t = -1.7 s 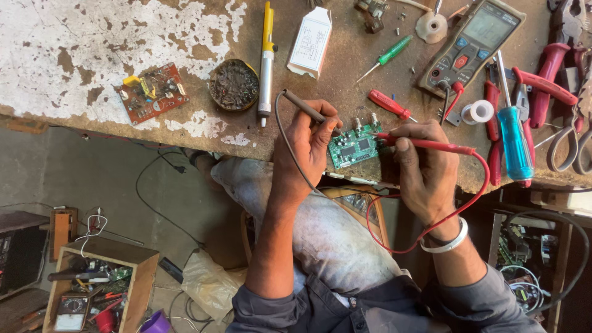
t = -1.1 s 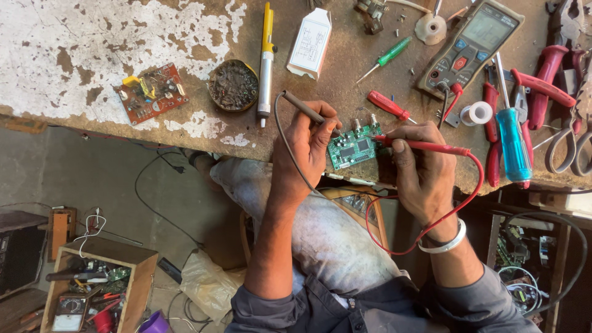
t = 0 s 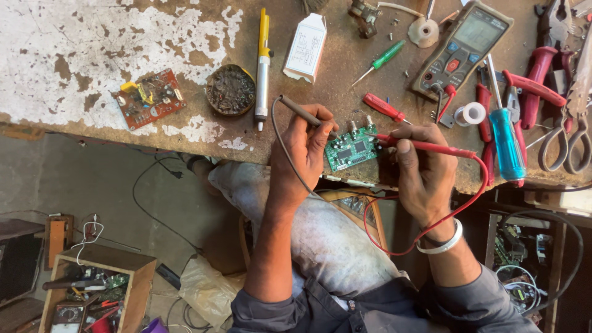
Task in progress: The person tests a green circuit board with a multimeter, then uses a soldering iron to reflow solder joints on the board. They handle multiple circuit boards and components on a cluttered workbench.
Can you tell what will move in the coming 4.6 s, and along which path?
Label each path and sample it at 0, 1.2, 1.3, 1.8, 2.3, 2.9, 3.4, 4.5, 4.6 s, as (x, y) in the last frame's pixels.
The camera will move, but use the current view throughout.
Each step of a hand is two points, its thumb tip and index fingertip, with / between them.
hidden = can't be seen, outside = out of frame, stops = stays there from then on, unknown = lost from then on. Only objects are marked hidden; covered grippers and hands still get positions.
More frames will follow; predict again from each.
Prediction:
small green circuit board with knobs: (352, 149) (361, 143) (360, 143) (380, 136) (371, 129) (356, 131) (357, 126) (351, 132) (350, 132)
black multimeter probe: (307, 115) (307, 115) (308, 114) (301, 115) (301, 120) (299, 130) (301, 127) stops
red multimeter probe: (421, 145) (388, 153) (388, 153) (425, 151) (407, 146) (398, 139) (404, 137) (406, 168) (401, 164)
left hand: (329, 122)/(326, 116) (328, 118)/(330, 116) (328, 117)/(330, 115) (320, 117)/(324, 115) (316, 122)/(321, 117) (326, 133)/(324, 114) (321, 128)/(325, 113) (320, 131)/(326, 114) (323, 132)/(328, 117)
right hand: (402, 140)/(397, 135) (375, 186)/(369, 150) (378, 180)/(369, 153) (391, 158)/(406, 147) (378, 151)/(391, 142) (372, 154)/(381, 143) (373, 144)/(389, 127) (391, 156)/(378, 138) (394, 156)/(388, 137)

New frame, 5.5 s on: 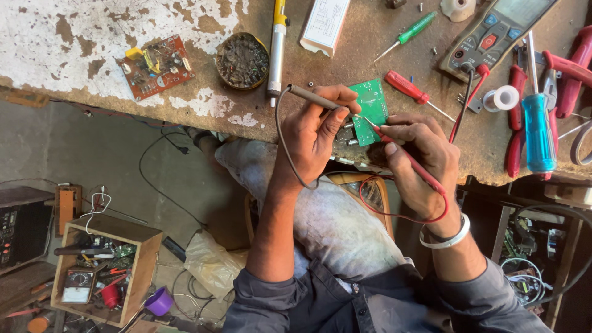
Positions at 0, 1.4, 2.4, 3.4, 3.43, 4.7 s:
right hand: (394, 146)/(387, 132) (393, 153)/(386, 140) (390, 153)/(384, 139) stops

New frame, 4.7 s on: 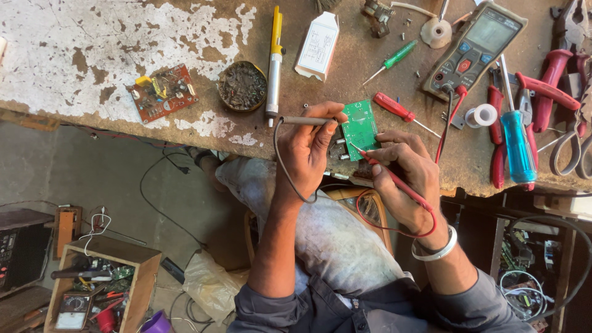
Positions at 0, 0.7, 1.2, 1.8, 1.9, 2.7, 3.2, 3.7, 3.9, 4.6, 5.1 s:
red multimeter probe: (392, 178) (391, 180) (390, 181) (393, 182) (394, 183) (415, 169) (411, 166) (408, 168) (407, 169) (411, 170) (411, 164)
right hand: (378, 168)/(374, 156) (377, 171)/(373, 157) (382, 176)/(375, 159) (380, 176)/(376, 160) (380, 177)/(375, 159) (391, 158)/(394, 145) (395, 156)/(392, 140) (391, 159)/(389, 143) (391, 158)/(389, 142) (393, 158)/(392, 142) (394, 150)/(395, 136)

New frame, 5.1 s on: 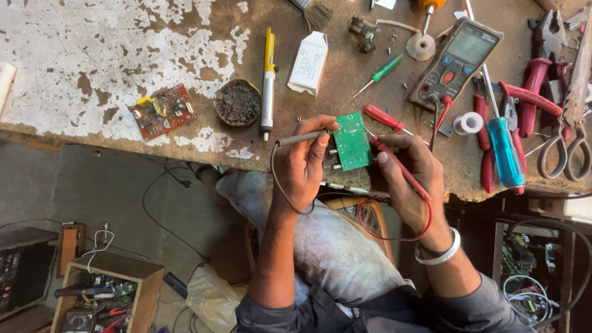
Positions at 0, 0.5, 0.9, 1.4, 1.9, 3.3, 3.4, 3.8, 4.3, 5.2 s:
brown circuit board with green underside: (163, 112) (163, 112) (163, 112) (163, 112) (163, 112) (175, 120) (171, 123) (242, 175) (308, 160) (313, 143)
black multimeter probe: (304, 137) (305, 137) (304, 137) (302, 139) (297, 157) (158, 144) (142, 139) (207, 217) (330, 188) (291, 161)
red multimeter probe: (400, 166) (398, 167) (396, 167) (395, 165) (397, 169) (382, 162) (382, 165) (371, 165) (371, 170) (383, 151)
left hand: (326, 133)/(331, 121) (328, 133)/(333, 122) (327, 134)/(331, 123) (327, 136)/(328, 122) (312, 138)/(313, 122) (187, 131)/(135, 106) (184, 134)/(138, 117) (230, 190)/(199, 181) (334, 189)/(342, 179) (326, 174)/(294, 137)
right hand: (383, 155)/(383, 141) (381, 155)/(379, 140) (379, 155)/(379, 142) (378, 155)/(379, 141) (380, 159)/(380, 142) (370, 165)/(376, 137) (366, 165)/(373, 136) (344, 181)/(366, 136) (347, 180)/(366, 139) (355, 162)/(387, 122)

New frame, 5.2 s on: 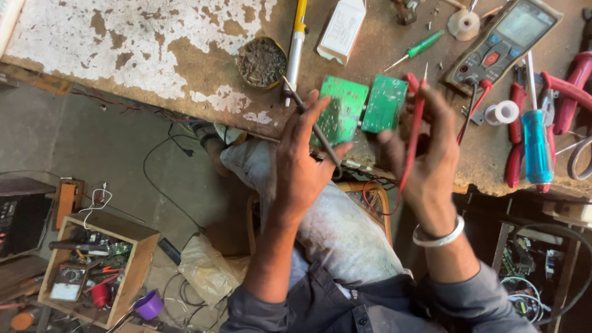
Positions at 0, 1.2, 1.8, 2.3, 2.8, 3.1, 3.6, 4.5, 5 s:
small green circuit board with knobs: (384, 105) (387, 108) (390, 108) (389, 106) (399, 106) (391, 105) (402, 114) (394, 123) (399, 120)
red multimeter probe: (415, 125) (422, 125) (421, 126) (420, 123) (449, 127) (428, 130) (419, 129) (426, 129) (418, 131)
left hand: (347, 146)/(322, 100) (358, 142)/(324, 106) (360, 143)/(327, 111) (364, 150)/(327, 111) (365, 150)/(326, 114) stops
right hand: (383, 134)/(425, 93) (380, 146)/(406, 112) (380, 143)/(401, 114) (377, 142)/(402, 114) (394, 134)/(436, 119) (382, 143)/(416, 125) (377, 151)/(402, 131) (376, 152)/(409, 124) (379, 154)/(401, 118)

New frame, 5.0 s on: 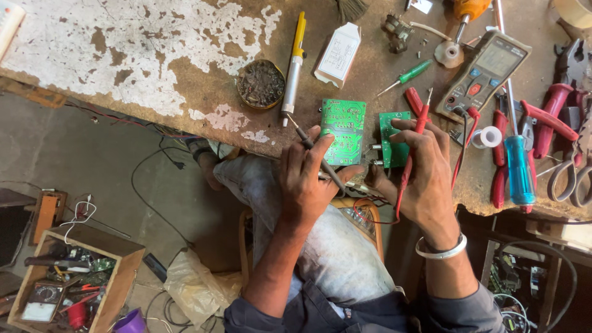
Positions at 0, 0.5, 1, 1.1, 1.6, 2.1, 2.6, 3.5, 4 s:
black multimeter probe: (314, 151) (313, 158) (303, 162) (305, 161) (312, 169) stops
red multimeter probe: (414, 150) (429, 158) (407, 168) (406, 169) (403, 175) (403, 175) (402, 172) stops
left hand: (361, 166)/(327, 136) (351, 172)/(318, 129) (312, 162)/(299, 138) (313, 160)/(307, 138) (333, 159)/(329, 146) stops
right hand: (377, 171)/(398, 137) (414, 182)/(409, 145) (393, 168)/(398, 149) (393, 171)/(397, 153) (397, 173)/(389, 160) (399, 174)/(390, 158) (394, 171)/(389, 156) stops

